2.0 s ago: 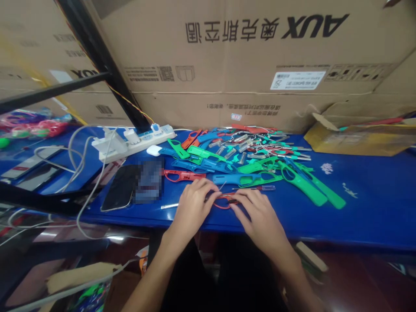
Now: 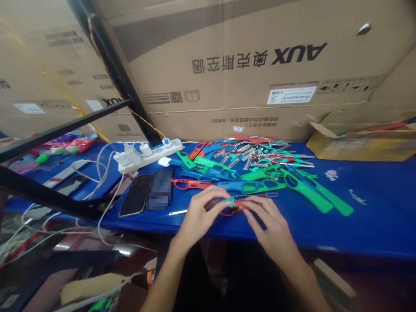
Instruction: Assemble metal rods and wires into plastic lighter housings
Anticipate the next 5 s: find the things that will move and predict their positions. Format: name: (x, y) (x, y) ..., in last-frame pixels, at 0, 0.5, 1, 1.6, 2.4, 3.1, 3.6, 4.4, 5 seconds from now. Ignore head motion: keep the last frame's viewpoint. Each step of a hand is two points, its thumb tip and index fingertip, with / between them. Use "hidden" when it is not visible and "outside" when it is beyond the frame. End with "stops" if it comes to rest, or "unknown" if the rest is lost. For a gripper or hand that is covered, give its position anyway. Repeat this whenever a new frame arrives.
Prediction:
red lighter housing half (open inner side): (242, 205) (239, 203) (236, 204) (235, 203) (235, 203) (237, 203) (234, 205) stops
metal rod with green collar and wires: (183, 211) (183, 204) (175, 210) (176, 206) (172, 205) (178, 204) (173, 207) stops
left hand: (232, 202)/(231, 200) (225, 204)/(225, 206) (221, 203)/(219, 206) (224, 206)/(222, 204) (224, 201)/(219, 204) (221, 205)/(225, 202) (215, 210)/(217, 201) (220, 209)/(219, 199) (218, 209)/(219, 204)
right hand: (246, 212)/(241, 205) (242, 211)/(237, 206) (241, 211)/(234, 207) (240, 212)/(234, 205) (236, 219)/(232, 205) (230, 223)/(227, 204) (224, 230)/(224, 206) (244, 213)/(241, 191) (226, 223)/(223, 203)

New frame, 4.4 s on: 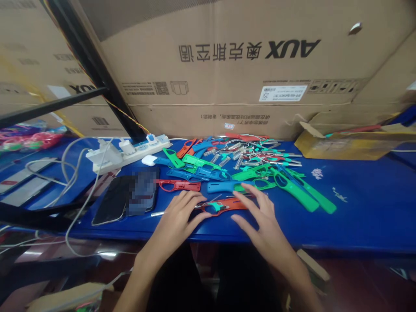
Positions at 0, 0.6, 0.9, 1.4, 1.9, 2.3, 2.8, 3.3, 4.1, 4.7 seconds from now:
metal rod with green collar and wires: (159, 214) (159, 215) (159, 215) (159, 214) (186, 207) stops
translucent lighter gas tank: hidden hidden hidden (316, 206) hidden hidden hidden hidden (231, 144) (238, 152)
small metal valve lever: hidden hidden hidden hidden hidden hidden hidden (211, 138) (220, 148) (227, 154)
left hand: (209, 213)/(208, 201) (208, 213)/(208, 207) (205, 211)/(207, 207) (204, 209)/(204, 200) (200, 167)/(198, 165) (219, 146)/(218, 146) (227, 161)/(223, 160) (210, 141)/(209, 139) (218, 154)/(218, 151) (227, 161)/(228, 157)
right hand: (235, 216)/(232, 193) (216, 227)/(213, 205) (216, 225)/(215, 200) (301, 192)/(301, 183) (314, 136)/(308, 137) (303, 143)/(300, 144) (313, 161)/(324, 165) (317, 167)/(324, 172) (229, 148)/(232, 152) (239, 151)/(238, 152)

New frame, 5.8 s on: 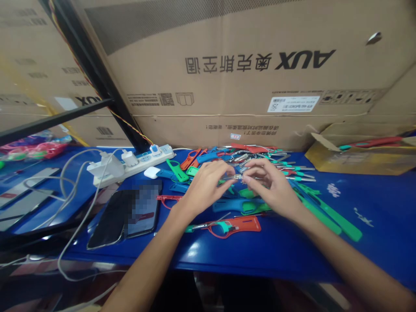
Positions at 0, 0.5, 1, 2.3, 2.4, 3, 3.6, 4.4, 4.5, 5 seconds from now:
metal rod with green collar and wires: (192, 228) (192, 228) (192, 228) (192, 228) (192, 228) (192, 228) (179, 233) stops
translucent lighter gas tank: (248, 176) (248, 179) (248, 181) (258, 206) (257, 208) (254, 227) (246, 232) stops
small metal valve lever: (238, 177) (238, 179) (239, 180) (252, 201) (251, 201) (238, 219) (232, 228) stops
left hand: (237, 181)/(234, 178) (238, 183)/(234, 181) (236, 183)/(233, 180) (249, 210)/(259, 198) (236, 212)/(242, 199) (224, 221)/(227, 223) (222, 230)/(227, 230) stops
right hand: (245, 178)/(246, 170) (245, 178)/(247, 173) (244, 179)/(247, 177) (251, 213)/(247, 194) (254, 218)/(248, 203) (249, 233)/(242, 222) (244, 237)/(237, 229) stops

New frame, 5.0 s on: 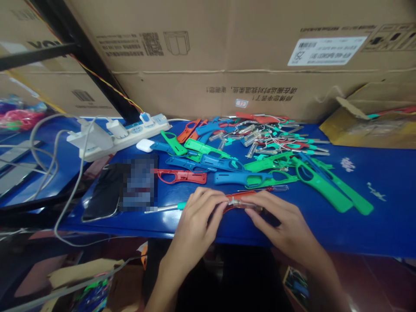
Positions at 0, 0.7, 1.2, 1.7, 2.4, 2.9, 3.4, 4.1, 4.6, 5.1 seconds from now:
red lighter housing half (open inner side): (238, 196) (238, 196) (238, 196) (238, 196) (238, 196) (238, 196) (238, 196) (238, 196) (233, 211) (233, 211)
metal rod with green collar and wires: (179, 206) (179, 208) (180, 208) (175, 214) (174, 217) (175, 217) (174, 216) (160, 222) stops
translucent lighter gas tank: (248, 205) (243, 204) (241, 205) (240, 208) (242, 206) (241, 207) (239, 210) (250, 201) (246, 202) (243, 203)
left hand: (225, 205)/(232, 204) (225, 207)/(233, 205) (225, 207)/(233, 205) (223, 205)/(229, 208) (226, 207)/(230, 210) (226, 209)/(230, 213) (225, 211)/(232, 216) (218, 210)/(220, 200) (223, 222)/(219, 206) (226, 223)/(216, 207)
right hand: (249, 211)/(238, 203) (250, 211)/(236, 203) (249, 210)/(233, 203) (246, 213)/(232, 208) (250, 213)/(237, 209) (249, 213)/(235, 208) (247, 215)/(234, 211) (249, 207)/(240, 194) (249, 205)/(240, 201) (248, 204)/(238, 200)

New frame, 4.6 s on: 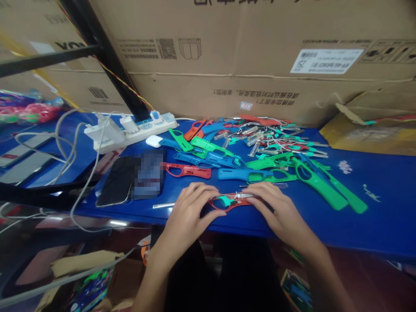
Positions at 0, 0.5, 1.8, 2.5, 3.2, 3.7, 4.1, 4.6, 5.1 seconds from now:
metal rod with green collar and wires: (172, 205) (171, 206) (173, 198) (174, 197) (173, 197) (190, 198) stops
green lighter housing half: (208, 146) (208, 146) (208, 146) (208, 146) (208, 146) (208, 146) (208, 146) (217, 149) (217, 123)
left hand: (226, 213)/(222, 199) (228, 214)/(219, 199) (227, 211)/(222, 198) (227, 211)/(221, 198) (226, 210)/(221, 191) (176, 162)/(177, 157) (178, 138)/(184, 136) (205, 150)/(215, 148) (204, 133)/(211, 118)
right hand: (250, 198)/(242, 195) (249, 197)/(240, 194) (251, 201)/(236, 202) (243, 208)/(232, 200) (244, 207)/(241, 199) (252, 203)/(246, 199) (251, 201)/(246, 201) (253, 199)/(248, 199) (262, 191)/(255, 190)

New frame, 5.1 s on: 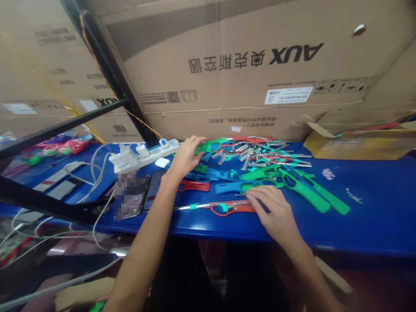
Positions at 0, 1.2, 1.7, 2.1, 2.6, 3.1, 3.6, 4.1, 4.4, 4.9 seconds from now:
green lighter housing half: (212, 145) (212, 161) stops
red lighter housing cover half: (251, 140) (251, 140) (254, 139) (252, 122) (226, 157) (233, 194) (231, 200) stops
left hand: (202, 153)/(208, 141) (193, 142)/(197, 138) (248, 141)/(246, 135) (235, 124)/(234, 127) (234, 176)/(233, 175) (199, 204)/(189, 183) (204, 207)/(211, 200) (206, 208)/(212, 203) stops
right hand: (250, 198)/(245, 197) (260, 150)/(255, 148) (268, 149)/(264, 149) (271, 147)/(265, 148) (231, 187)/(228, 167) (254, 205)/(250, 193) (253, 209)/(243, 198) (253, 213)/(243, 201) stops

